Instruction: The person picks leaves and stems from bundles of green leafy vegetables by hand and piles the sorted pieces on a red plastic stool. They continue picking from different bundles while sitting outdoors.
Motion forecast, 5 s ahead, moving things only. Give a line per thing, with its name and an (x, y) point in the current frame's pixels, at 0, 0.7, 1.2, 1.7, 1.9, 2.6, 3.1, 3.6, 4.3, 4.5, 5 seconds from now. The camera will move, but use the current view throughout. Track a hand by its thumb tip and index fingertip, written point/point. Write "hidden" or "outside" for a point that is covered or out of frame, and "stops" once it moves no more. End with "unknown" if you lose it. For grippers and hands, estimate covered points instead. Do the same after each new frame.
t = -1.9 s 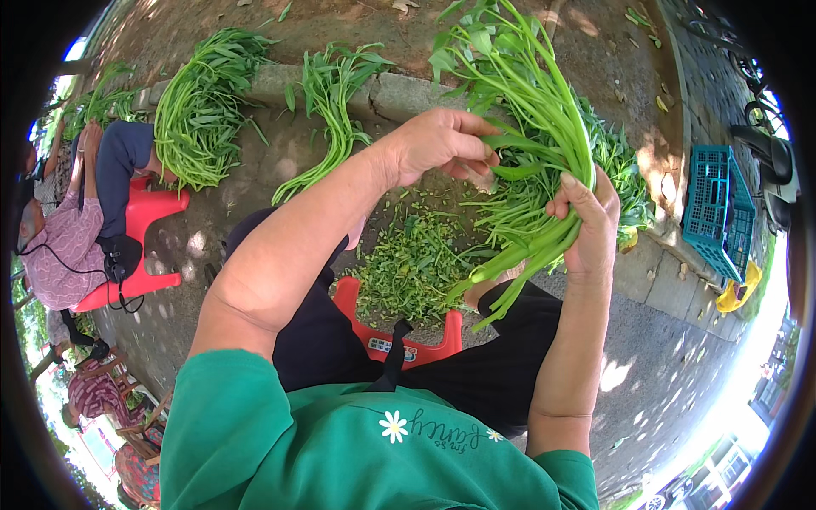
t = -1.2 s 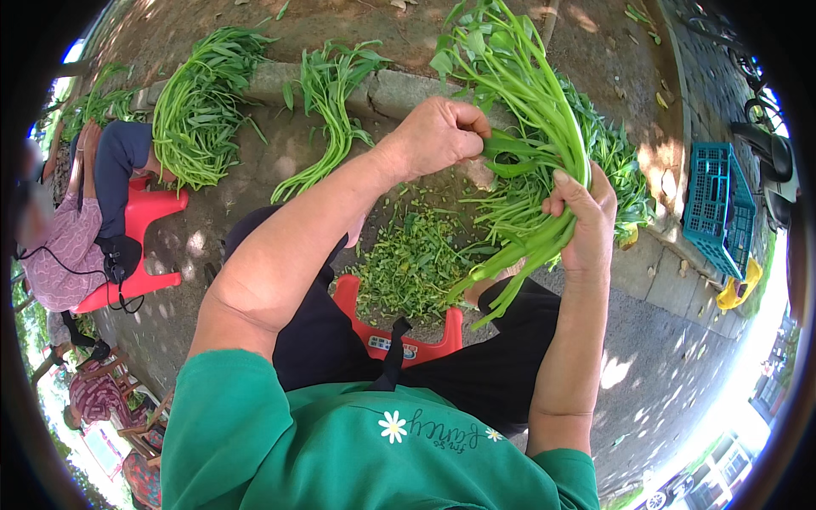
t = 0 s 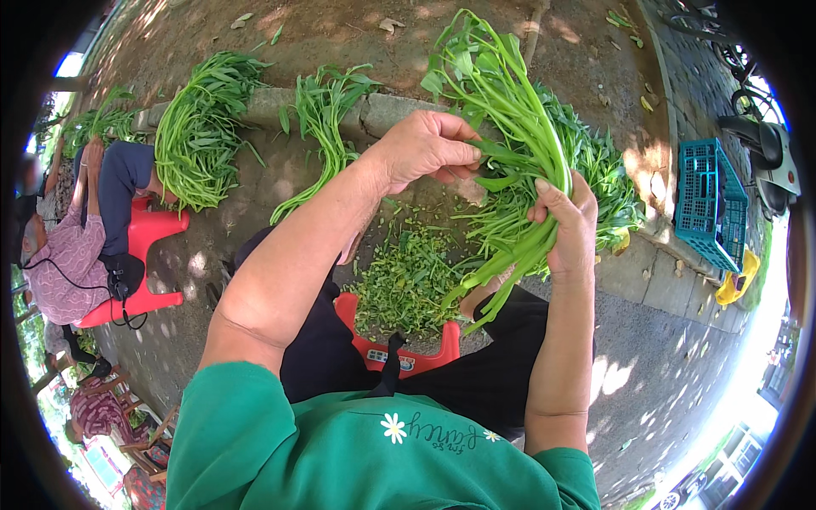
bunch of water spinach: (538, 147) (532, 150) (530, 151) (532, 148) (531, 148) (530, 154) (532, 155) (528, 155) (527, 158) (526, 159) (538, 156)
left hand: (480, 152)/(482, 151) (471, 160)/(476, 156) (470, 163)/(481, 165) (463, 208)/(469, 188) (473, 155)/(480, 150) (480, 171)/(483, 168) (472, 176)/(480, 176) (489, 162)/(489, 158) (487, 171)/(492, 167) (489, 163)/(495, 164) (487, 189)/(487, 192)
right hand: (539, 181)/(542, 172) (533, 179)/(538, 173) (532, 182)/(536, 175) (535, 180)/(539, 171) (533, 182)/(538, 173) (530, 183)/(536, 173) (530, 183)/(536, 173) (525, 183)/(532, 172) (524, 185)/(531, 173) (524, 186)/(529, 172) (545, 181)/(536, 167)

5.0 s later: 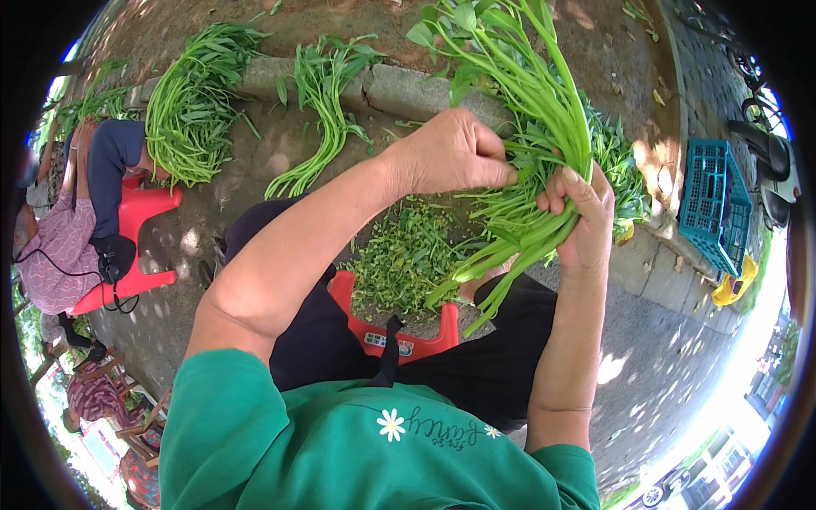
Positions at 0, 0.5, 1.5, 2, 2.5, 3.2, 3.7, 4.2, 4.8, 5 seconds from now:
bunch of water spinach: (561, 140) (537, 130) (553, 130) (540, 131) (545, 133) (480, 145) (476, 86) (483, 93) (474, 127) (474, 134)
left hand: (504, 171)/(503, 174) (508, 149)/(513, 139) (518, 164)/(514, 164) (512, 153)/(515, 145) (512, 157)/(498, 161) (497, 118)/(494, 128) (492, 106)/(504, 82) (496, 118)/(519, 90) (465, 77)/(474, 98) (452, 87)/(429, 85)
right hand: (569, 168)/(556, 151) (542, 175)/(542, 153) (557, 170)/(552, 150) (542, 175)/(541, 153) (550, 173)/(544, 152) (469, 189)/(500, 144) (489, 178)/(525, 132) (480, 208)/(501, 169) (491, 206)/(498, 190) (502, 201)/(507, 183)

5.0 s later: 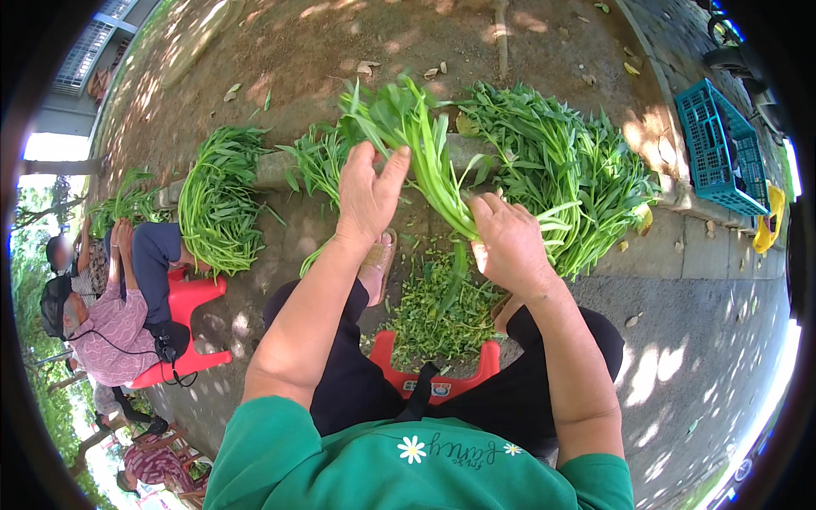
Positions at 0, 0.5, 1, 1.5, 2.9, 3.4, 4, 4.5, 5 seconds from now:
bunch of water spinach: (440, 185) (444, 191) (444, 213) (446, 229) (447, 240) (447, 238) (452, 234) (450, 232) (465, 194)
left hand: (405, 152)/(392, 155) (398, 155)/(385, 108) (425, 188)/(434, 177) (445, 190)/(449, 184) (427, 220)/(438, 216) (440, 197)/(442, 193) (450, 184)/(453, 185) (431, 160)/(439, 157) (441, 287)/(446, 267)
right hand: (485, 236)/(481, 219) (492, 229)/(488, 216) (493, 233)/(482, 217) (484, 240)/(476, 231) (481, 243)/(475, 239) (484, 242)/(476, 236) (489, 240)/(482, 233) (492, 239)/(484, 229) (496, 223)/(491, 202)

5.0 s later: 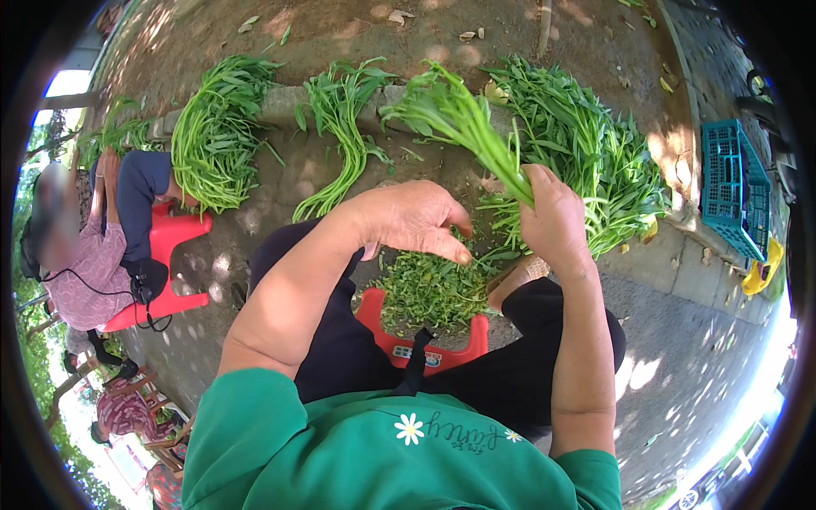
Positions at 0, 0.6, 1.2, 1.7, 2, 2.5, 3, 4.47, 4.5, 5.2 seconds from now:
bunch of water spinach: (500, 159) (550, 142) (479, 156) (464, 145) (465, 126) (467, 131) (472, 116) (573, 131) (578, 132) (615, 142)
left hand: (464, 252)/(468, 232) (512, 156)/(525, 131) (434, 89)/(459, 118) (460, 116)/(471, 103) (464, 120)/(476, 98) (465, 114)/(473, 91) (491, 123)/(482, 104) (487, 125)/(497, 174) (483, 122)/(493, 175) (436, 170)/(463, 164)
right hand: (526, 196)/(525, 174) (534, 177)/(532, 160) (521, 201)/(515, 175) (516, 205)/(512, 183) (502, 217)/(507, 184) (501, 211)/(504, 184) (485, 200)/(504, 173) (586, 154)/(567, 143) (592, 154)/(574, 143) (625, 154)/(614, 146)

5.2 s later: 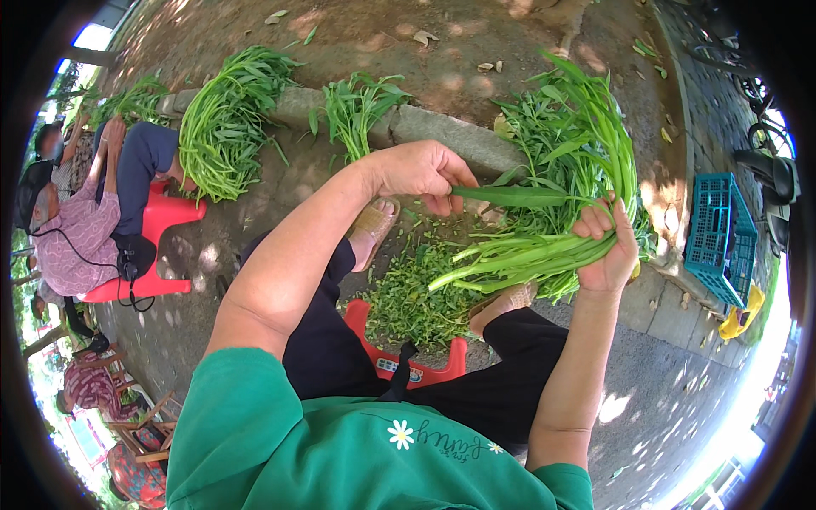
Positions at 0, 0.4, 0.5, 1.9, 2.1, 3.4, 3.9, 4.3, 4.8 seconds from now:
bunch of water spinach: (615, 191) (615, 200) (615, 202) (578, 212) (578, 208) (588, 212) (573, 210) (523, 203) (487, 186)
left hand: (448, 196)/(473, 193) (450, 162)/(463, 160) (451, 154)/(465, 151) (523, 196)/(532, 188) (513, 195)/(525, 167) (434, 203)/(445, 197) (523, 191)/(517, 225) (504, 135)/(525, 157) (471, 109)/(477, 114)
right hand: (621, 203)/(613, 195) (620, 202)/(614, 194) (621, 202)/(615, 195) (582, 198)/(572, 190) (579, 196)/(569, 189) (592, 200)/(581, 191) (567, 197)/(557, 190) (500, 221)/(503, 212) (473, 240)/(481, 223)

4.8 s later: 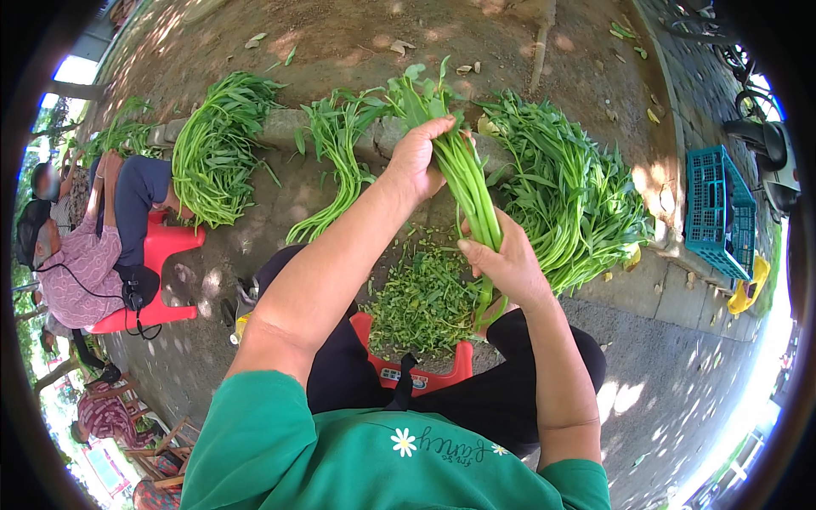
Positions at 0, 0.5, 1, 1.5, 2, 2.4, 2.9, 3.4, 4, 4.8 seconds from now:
bunch of water spinach: (469, 189) (535, 193) (572, 219) (559, 221) (558, 222) (559, 217) (535, 213) (509, 206) (486, 159) (275, 127)
left hand: (447, 115)/(454, 119) (413, 84)/(392, 87) (521, 256)/(525, 219) (533, 246)/(525, 224) (522, 245)/(529, 215) (539, 251)/(529, 203) (530, 263)/(527, 248) (521, 174)/(515, 192) (502, 169)/(508, 152) (290, 153)/(268, 132)
right hand: (459, 244)/(467, 227) (516, 217)/(514, 208) (587, 192)/(577, 186) (572, 192)/(561, 186) (577, 193)/(566, 186) (576, 190)/(566, 184) (563, 182)/(550, 175) (480, 209)/(485, 200) (464, 240)/(478, 202) (468, 263)/(464, 235)

